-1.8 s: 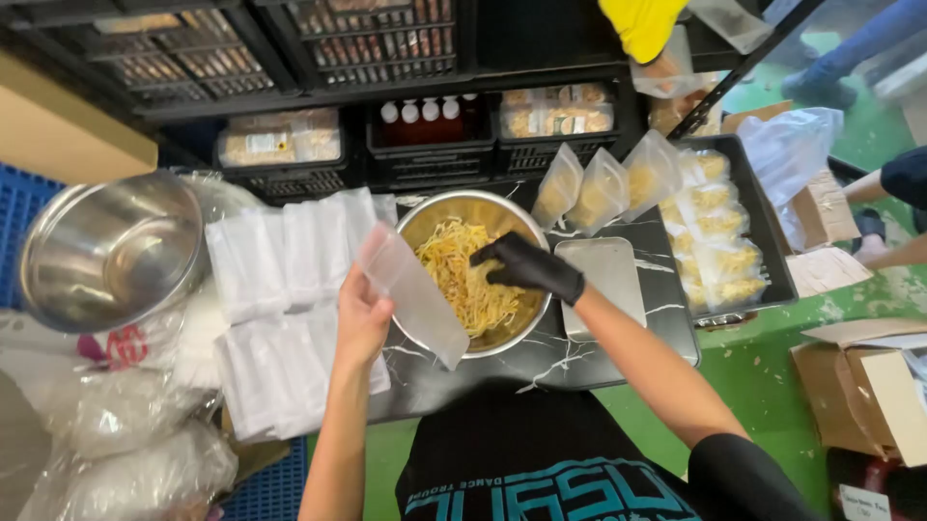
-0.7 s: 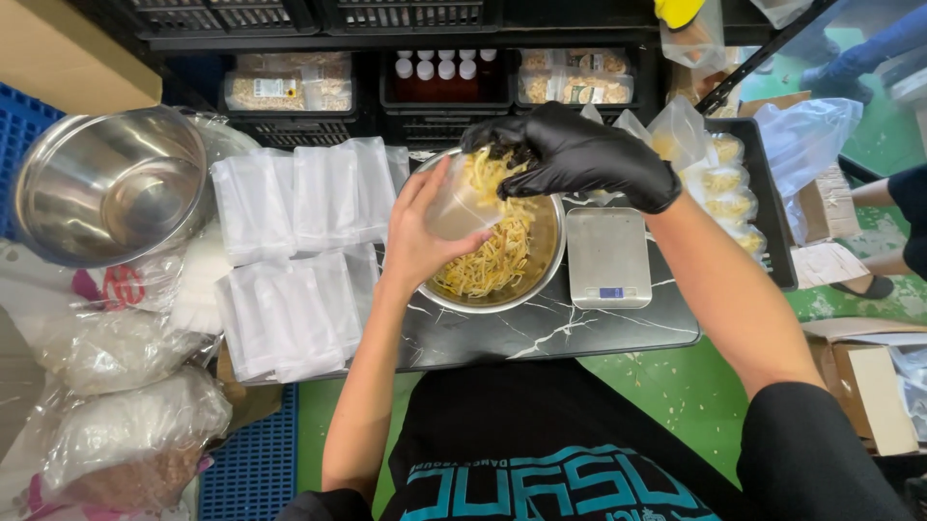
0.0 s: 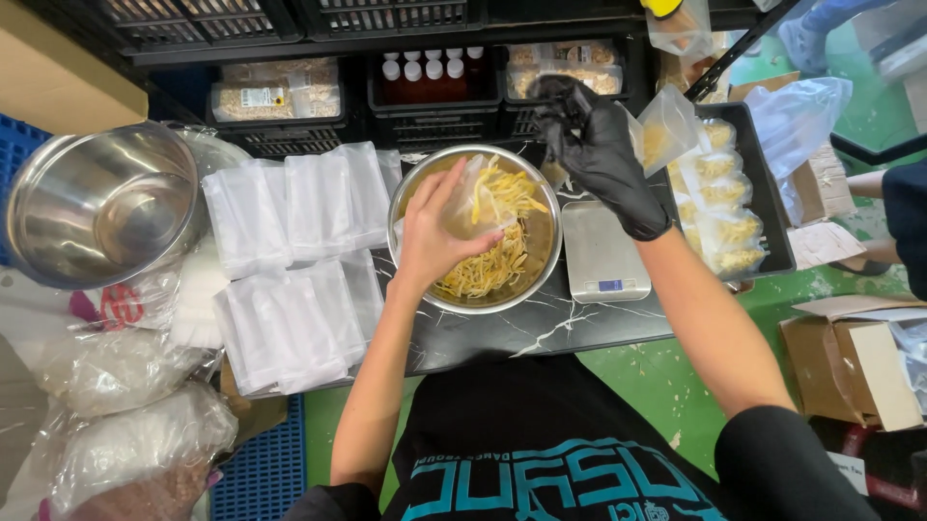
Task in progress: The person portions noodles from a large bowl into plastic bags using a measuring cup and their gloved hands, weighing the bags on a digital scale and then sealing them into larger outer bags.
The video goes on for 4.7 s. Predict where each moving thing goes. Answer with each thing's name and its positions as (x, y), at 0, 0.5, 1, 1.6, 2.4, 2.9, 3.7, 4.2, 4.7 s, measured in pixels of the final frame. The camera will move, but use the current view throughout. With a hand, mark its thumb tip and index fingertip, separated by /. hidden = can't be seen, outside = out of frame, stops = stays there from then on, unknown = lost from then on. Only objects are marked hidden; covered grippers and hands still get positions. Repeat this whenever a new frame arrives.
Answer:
translucent plastic pouch: (475, 208) (475, 207) (499, 197) (554, 191) (637, 243) stops
handful of yellow noodles: (501, 194) (495, 196) (503, 196) (559, 197) hidden hidden hidden hidden hidden
left hand: (500, 237)/(461, 159) (488, 245)/(463, 168) (519, 235)/(489, 156) (570, 231)/(553, 139) (642, 287)/(655, 172) (458, 194)/(438, 164) (413, 199)/(407, 184) (416, 213)/(413, 203) (547, 210)/(549, 205)
right hand: (537, 115)/(532, 90) (514, 157)/(508, 150) (516, 189)/(527, 181) (611, 158)/(617, 133) (710, 217)/(721, 204) (481, 258)/(473, 215) (497, 204)/(491, 174) (494, 221)/(494, 218) (767, 220)/(773, 244)

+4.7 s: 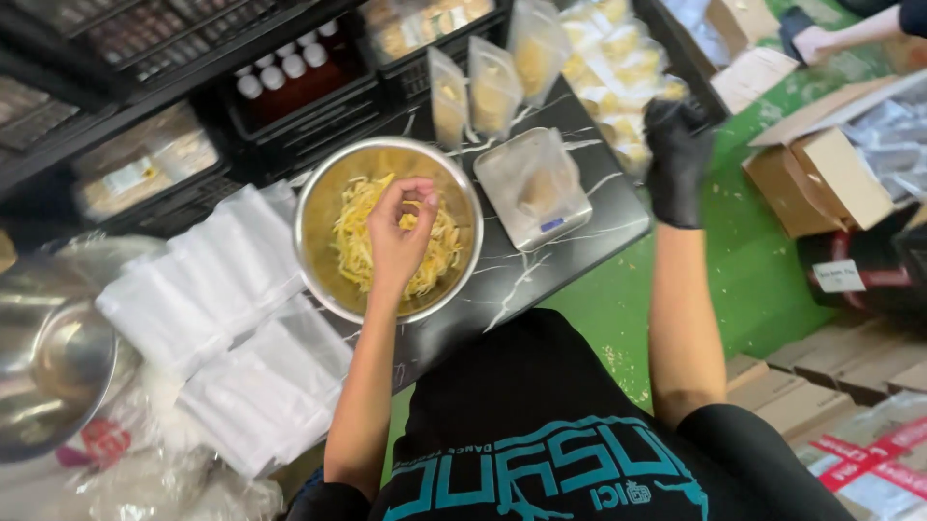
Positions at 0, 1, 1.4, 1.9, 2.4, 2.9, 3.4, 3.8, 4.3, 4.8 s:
small clump of yellow noodles: hidden hidden hidden hidden hidden hidden hidden (422, 151) (549, 146) (574, 160)
left hand: (432, 195)/(433, 188) (288, 283)/(282, 275) (292, 287)/(290, 280) (306, 271)/(306, 264) (313, 269)/(312, 262) (326, 269)/(325, 261) (343, 280)/(341, 268) (542, 266)/(517, 226) (581, 223)/(535, 114) (563, 215)/(529, 128)
right hand: (664, 99)/(677, 122) (385, 256)/(363, 213) (374, 231)/(375, 225) (420, 234)/(415, 204) (410, 214)/(393, 198) (399, 227)/(398, 210) (400, 215)/(394, 203) (420, 152)/(409, 123) (548, 153)/(570, 5) (567, 160)/(576, 136)

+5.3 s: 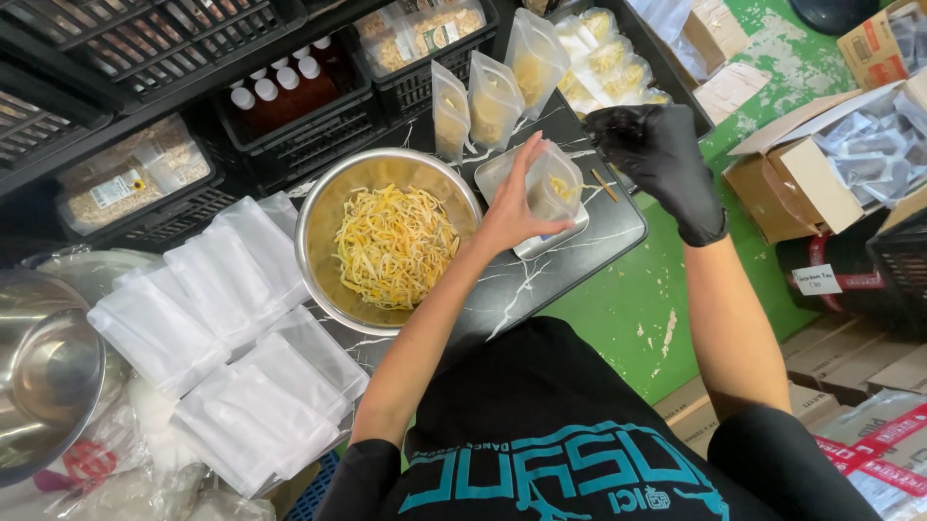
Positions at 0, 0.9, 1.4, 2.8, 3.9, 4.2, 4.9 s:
translucent plastic pouch: (553, 187) (529, 203) (512, 215) (548, 188) (530, 227) (530, 227) (544, 180)
left hand: (573, 228)/(538, 132) (330, 241)/(311, 216) (273, 293)/(317, 295) (557, 221)/(535, 149) (561, 260)/(509, 183) (562, 256)/(495, 180) (577, 216)/(530, 131)
right hand: (596, 137)/(590, 124) (437, 222)/(434, 173) (476, 158)/(461, 139) (569, 162)/(572, 154) (472, 192)/(499, 159) (467, 181)/(479, 162) (539, 177)/(544, 164)

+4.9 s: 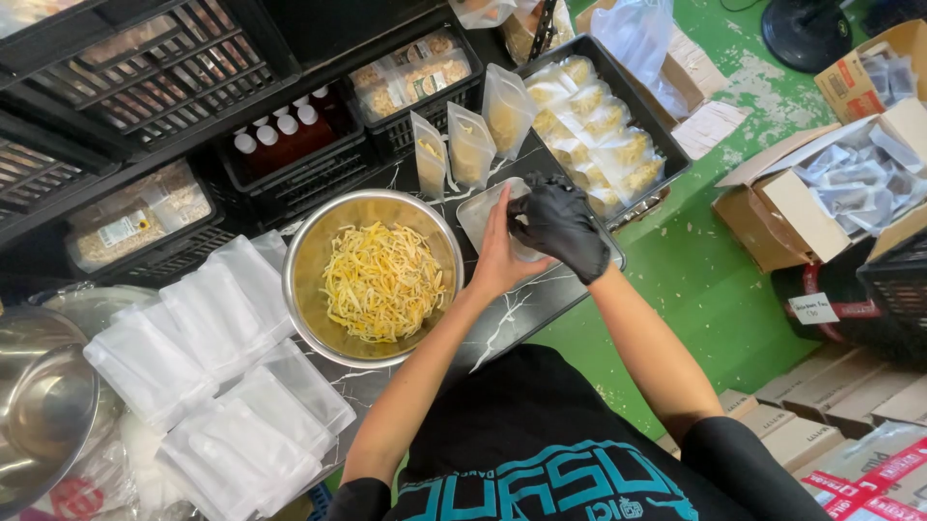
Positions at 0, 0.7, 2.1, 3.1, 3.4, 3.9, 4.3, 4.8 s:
left hand: (553, 257)/(504, 179) (546, 254)/(501, 182) (297, 259)/(301, 248) (441, 238)/(451, 247) (306, 289)/(335, 294) (324, 325)/(328, 321) (443, 300)/(428, 283) (329, 303)/(369, 298)
right hand: (517, 220)/(522, 207) (524, 223)/(528, 213) (393, 283)/(422, 264) (533, 234)/(543, 226) (387, 300)/(375, 270) (382, 295)/(388, 285) (466, 212)/(457, 192) (411, 260)/(401, 242)

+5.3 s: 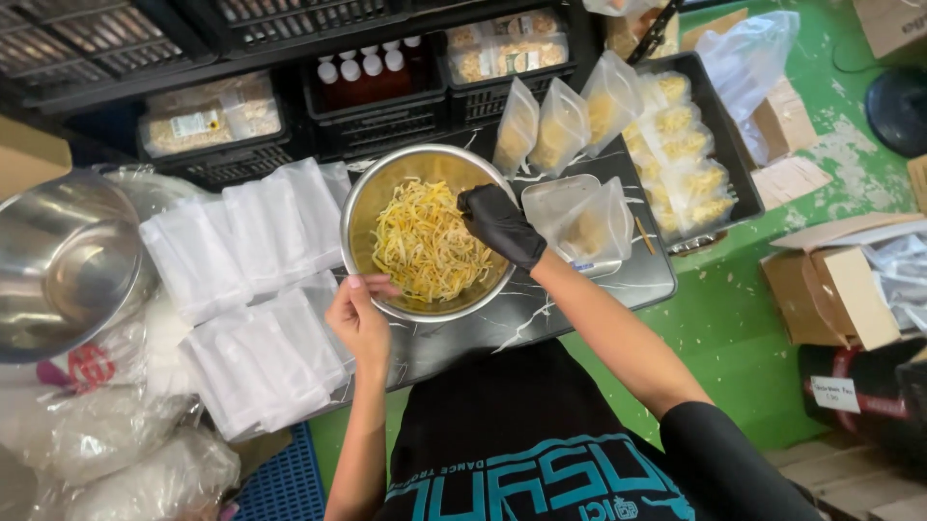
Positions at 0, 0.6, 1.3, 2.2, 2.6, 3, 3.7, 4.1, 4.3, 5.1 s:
pinch of yellow noodles: hidden (621, 189) (664, 203) hidden hidden hidden hidden hidden hidden hidden
yellow noodle strand: hidden hidden hidden hidden hidden hidden (636, 170) (656, 211) (646, 217) hidden
left hand: (352, 273)/(390, 279) (611, 298)/(589, 190) (618, 258)/(598, 170) (540, 235)/(544, 220) (389, 256)/(392, 255) (382, 266)/(383, 264) (513, 236)/(514, 226) (538, 230)/(542, 217) (527, 229)/(530, 216) (541, 239)/(545, 227)
right hand: (460, 221)/(463, 214) (624, 202)/(640, 176) (668, 202)/(678, 200) (548, 197)/(555, 185) (436, 217)/(443, 217) (426, 219)/(438, 225) (667, 193)/(674, 171) (671, 222)/(680, 216) (660, 227)/(667, 218) (665, 211)/(663, 222)

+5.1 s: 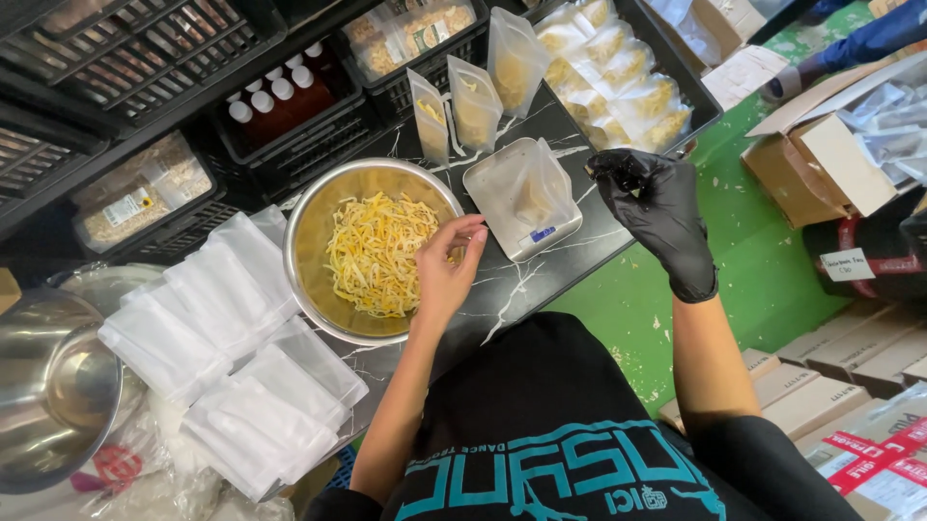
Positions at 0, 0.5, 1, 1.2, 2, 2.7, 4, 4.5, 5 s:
translucent plastic pouch: (533, 188) (533, 188) (533, 188) (541, 174) (573, 123) (566, 125) stops
left hand: (483, 232)/(483, 218) (457, 235)/(465, 229) (345, 296)/(361, 273) (466, 260)/(424, 216) (606, 152)/(553, 83) (387, 278)/(387, 276) (259, 327)/(220, 320) (369, 355)/(374, 339) (351, 365)/(379, 339)
right hand: (593, 171)/(593, 183) (565, 157)/(564, 152) (383, 229)/(368, 214) (473, 155)/(470, 144) (642, 138)/(642, 130) (420, 176)/(420, 155) (414, 245)/(404, 231) (425, 239)/(409, 221) (422, 223)/(411, 216)

